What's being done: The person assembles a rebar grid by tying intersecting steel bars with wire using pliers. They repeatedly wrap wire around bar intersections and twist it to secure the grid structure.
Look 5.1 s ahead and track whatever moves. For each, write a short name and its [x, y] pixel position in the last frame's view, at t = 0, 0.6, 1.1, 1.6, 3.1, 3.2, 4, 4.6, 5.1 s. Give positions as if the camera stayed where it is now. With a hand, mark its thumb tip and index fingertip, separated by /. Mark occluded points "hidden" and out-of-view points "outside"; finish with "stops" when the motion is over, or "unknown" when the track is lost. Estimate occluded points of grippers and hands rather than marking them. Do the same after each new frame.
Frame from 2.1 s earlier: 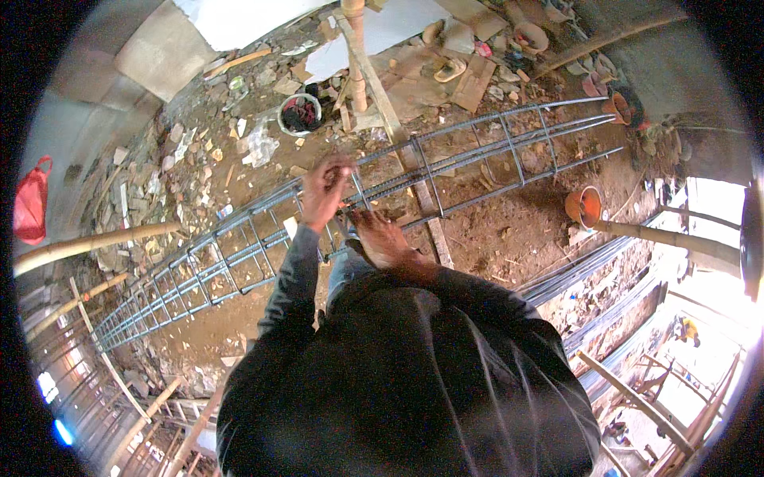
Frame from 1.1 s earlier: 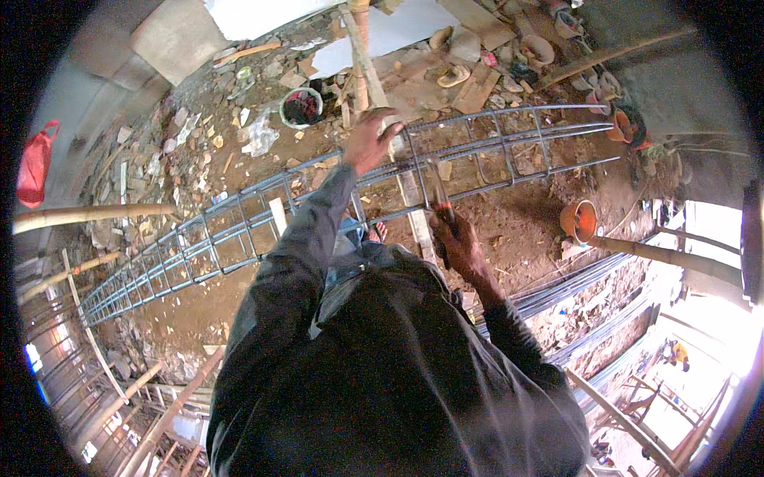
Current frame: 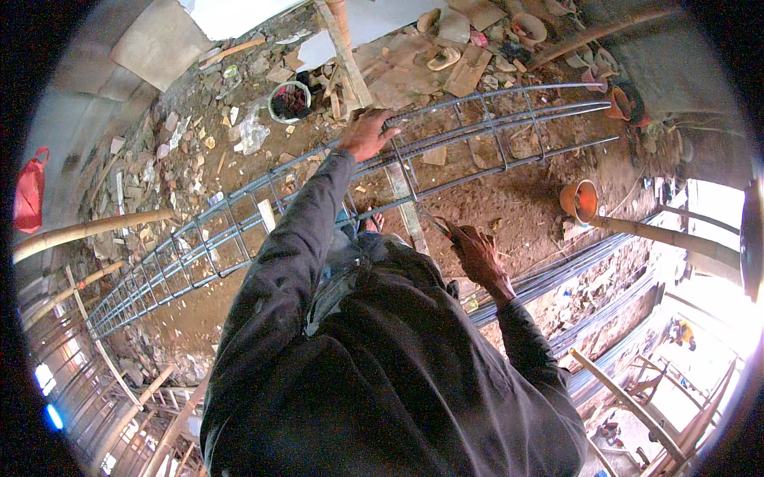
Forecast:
pliers with orange and black handles: [446, 229] [445, 224] [448, 222] [443, 221] [448, 231] [450, 231] [457, 204] [451, 218] [447, 222]
right hand: [456, 247]/[448, 223] [449, 245]/[447, 220] [458, 235]/[451, 214] [456, 241]/[448, 219] [464, 262]/[462, 244] [466, 259]/[465, 236] [483, 204]/[482, 197] [476, 235]/[472, 206] [461, 239]/[458, 233]

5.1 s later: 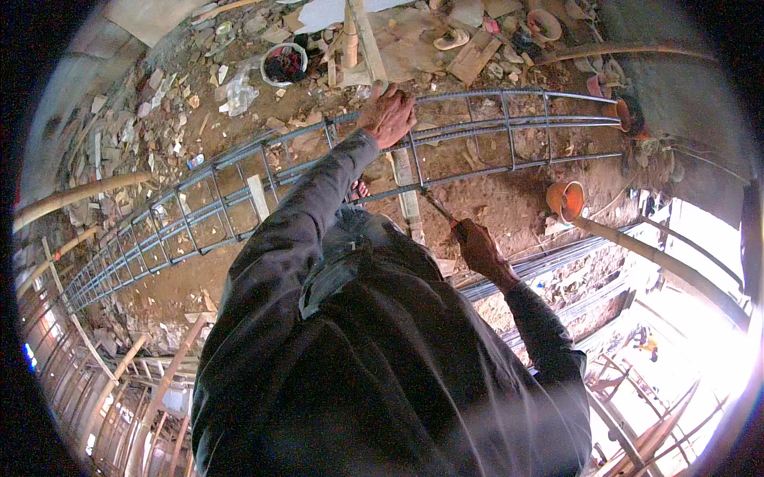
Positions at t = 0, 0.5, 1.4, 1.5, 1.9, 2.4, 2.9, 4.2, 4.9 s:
left hand: [398, 110]/[399, 94] [406, 115]/[399, 104] [384, 102]/[391, 89] [407, 114]/[401, 100] [408, 116]/[400, 99] [404, 112]/[391, 100] [405, 116]/[401, 99] stops
right hand: [458, 233]/[455, 225] [453, 235]/[450, 232] [455, 239]/[453, 244] [459, 242]/[455, 247] [455, 257]/[458, 252] [459, 246]/[459, 219] [450, 231]/[450, 225] [450, 240]/[454, 243] [458, 243]/[458, 251]

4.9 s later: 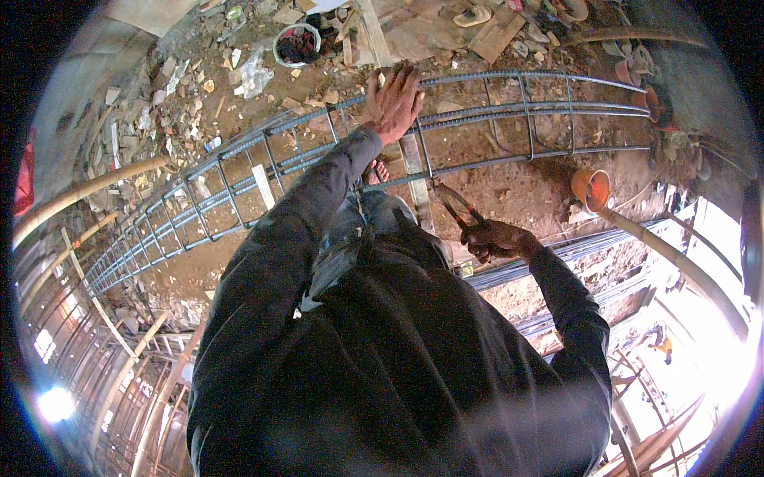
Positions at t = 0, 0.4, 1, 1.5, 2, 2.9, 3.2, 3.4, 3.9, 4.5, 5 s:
pliers with orange and black handles: [462, 211] [461, 219] [471, 230] [462, 212] [456, 210] [463, 216] [461, 228] [461, 221] [464, 233] [449, 195] [415, 169]
left hand: [420, 97]/[416, 72] [474, 230]/[499, 222] [469, 224]/[480, 212] [486, 220]/[486, 217] [473, 220]/[486, 213] [472, 218]/[486, 208] [460, 204]/[477, 202] [461, 204]/[475, 200] [458, 225]/[481, 208] [436, 197]/[437, 185] [403, 170]/[403, 170]
right hand: [470, 235]/[469, 242] [473, 246]/[466, 244] [464, 248]/[504, 208] [472, 224]/[482, 206] [463, 249]/[464, 244] [464, 244]/[459, 236] [469, 236]/[458, 247] [459, 252]/[455, 240] [473, 226]/[460, 243] [441, 217]/[434, 211] [417, 204]/[415, 183]

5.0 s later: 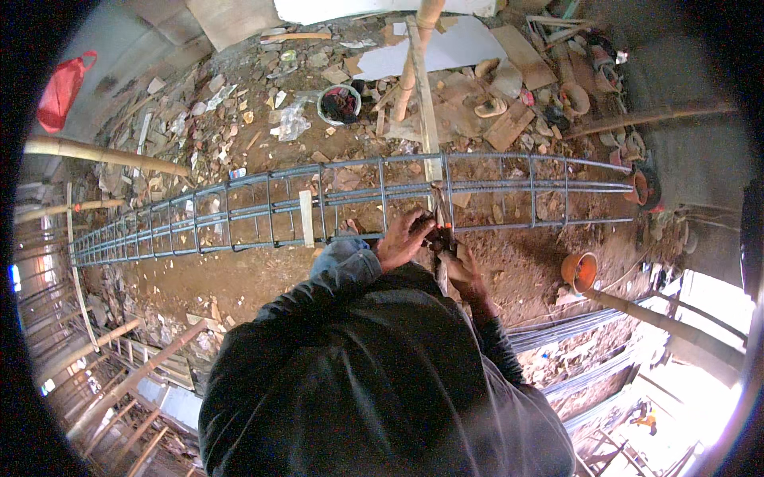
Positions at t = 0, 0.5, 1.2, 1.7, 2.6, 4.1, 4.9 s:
pliers with orange and black handles: [442, 222] [436, 202] [487, 186] [487, 193] stops
thin tie wire: hidden hidden hidden [339, 191] [380, 213] [448, 132] hidden
left hand: [430, 223]/[429, 224] [283, 162]/[287, 154] [300, 197]/[294, 202] [322, 191]/[323, 199] [368, 214]/[373, 236] [412, 188]/[426, 195] [326, 221]/[302, 199]
right hand: [436, 254]/[437, 238] [432, 225]/[443, 209] [473, 191]/[499, 182] [356, 174]/[358, 174] [395, 193]/[387, 186] [493, 40]/[489, 34] [525, 145]/[528, 141]

